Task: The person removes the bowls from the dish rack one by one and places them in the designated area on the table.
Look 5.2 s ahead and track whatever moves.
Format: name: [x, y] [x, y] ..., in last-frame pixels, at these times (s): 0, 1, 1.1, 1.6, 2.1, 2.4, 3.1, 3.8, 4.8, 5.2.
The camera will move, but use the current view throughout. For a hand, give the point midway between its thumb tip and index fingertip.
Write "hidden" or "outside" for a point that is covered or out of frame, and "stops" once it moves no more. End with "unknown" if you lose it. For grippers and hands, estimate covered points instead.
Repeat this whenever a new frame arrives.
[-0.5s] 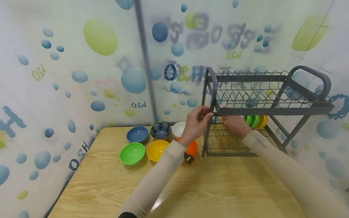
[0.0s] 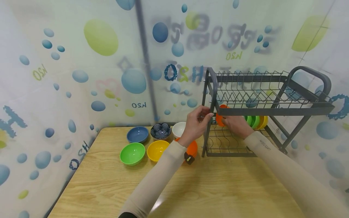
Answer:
orange bowl: [222, 116] [225, 114] [226, 116] [230, 121] [232, 124] [231, 127] [214, 140] [199, 144] [186, 132] [182, 133]
left hand: [210, 112] [210, 113] [210, 112] [210, 113] [208, 114] [205, 121] [207, 149] [195, 158] [182, 145] [178, 146]
right hand: [224, 120] [226, 117] [228, 119] [235, 126] [239, 132] [239, 136] [225, 150] [209, 154] [211, 123] [207, 117]

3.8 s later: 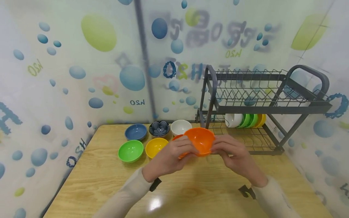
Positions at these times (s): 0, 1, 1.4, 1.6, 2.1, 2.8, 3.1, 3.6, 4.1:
orange bowl: [199, 142] [185, 130] [182, 131] [181, 134] [184, 140] [184, 143] [183, 143] [184, 143] [187, 144]
left hand: [195, 156] [181, 143] [177, 143] [177, 145] [180, 151] [180, 153] [181, 153] [181, 152] [185, 146]
right hand: [208, 152] [211, 121] [206, 115] [205, 116] stops

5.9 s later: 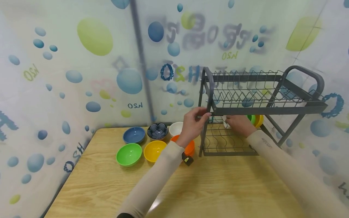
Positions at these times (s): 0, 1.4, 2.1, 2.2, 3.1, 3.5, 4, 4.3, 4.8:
white bowl: [227, 122] [227, 120] [228, 119] [228, 117] [223, 116] [225, 117] [225, 122] [223, 126] hidden
left hand: [207, 112] [207, 113] [207, 113] [207, 113] [207, 113] [208, 113] [207, 112] [206, 113] [201, 119]
right hand: [227, 124] [227, 124] [230, 122] [230, 120] [229, 117] [232, 121] [236, 129] [237, 133] [236, 138]

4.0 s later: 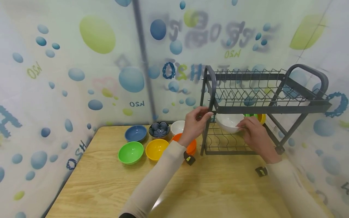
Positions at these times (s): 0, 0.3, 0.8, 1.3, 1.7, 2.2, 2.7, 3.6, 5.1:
white bowl: [230, 122] [229, 124] [227, 130] [214, 139] [204, 142] [198, 143] [190, 133] [178, 116] [181, 125]
left hand: [209, 111] [208, 111] [203, 118] [201, 141] [196, 156] [190, 157] [183, 146] [175, 126] [176, 134]
right hand: [238, 128] [239, 132] [238, 137] [226, 145] [215, 148] [208, 149] [207, 133] [208, 110] [207, 111]

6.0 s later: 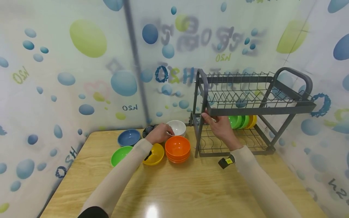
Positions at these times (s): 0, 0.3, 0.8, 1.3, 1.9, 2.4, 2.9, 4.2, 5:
green bowl: [236, 122] [236, 122] [236, 122] [236, 122] [236, 122] [236, 122] [230, 122] [231, 121] [233, 112]
left hand: [171, 137] [171, 134] [176, 127] [189, 122] [200, 112] stops
right hand: [200, 113] [200, 114] [200, 114] [203, 115] [213, 123] [224, 124] [231, 126] [233, 126] [234, 118]

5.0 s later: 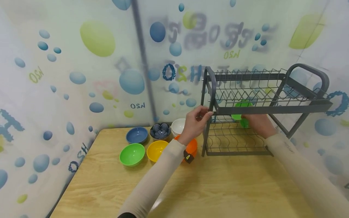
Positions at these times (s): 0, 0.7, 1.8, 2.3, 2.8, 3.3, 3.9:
green bowl: [242, 111] [235, 113] [231, 123] [223, 131] [210, 139] [201, 141] [186, 131]
left hand: [209, 112] [209, 112] [202, 115] [197, 132] [200, 153] [193, 153] [179, 143]
right hand: [243, 117] [238, 120] [240, 131] [232, 139] [219, 147] [212, 148] [211, 130]

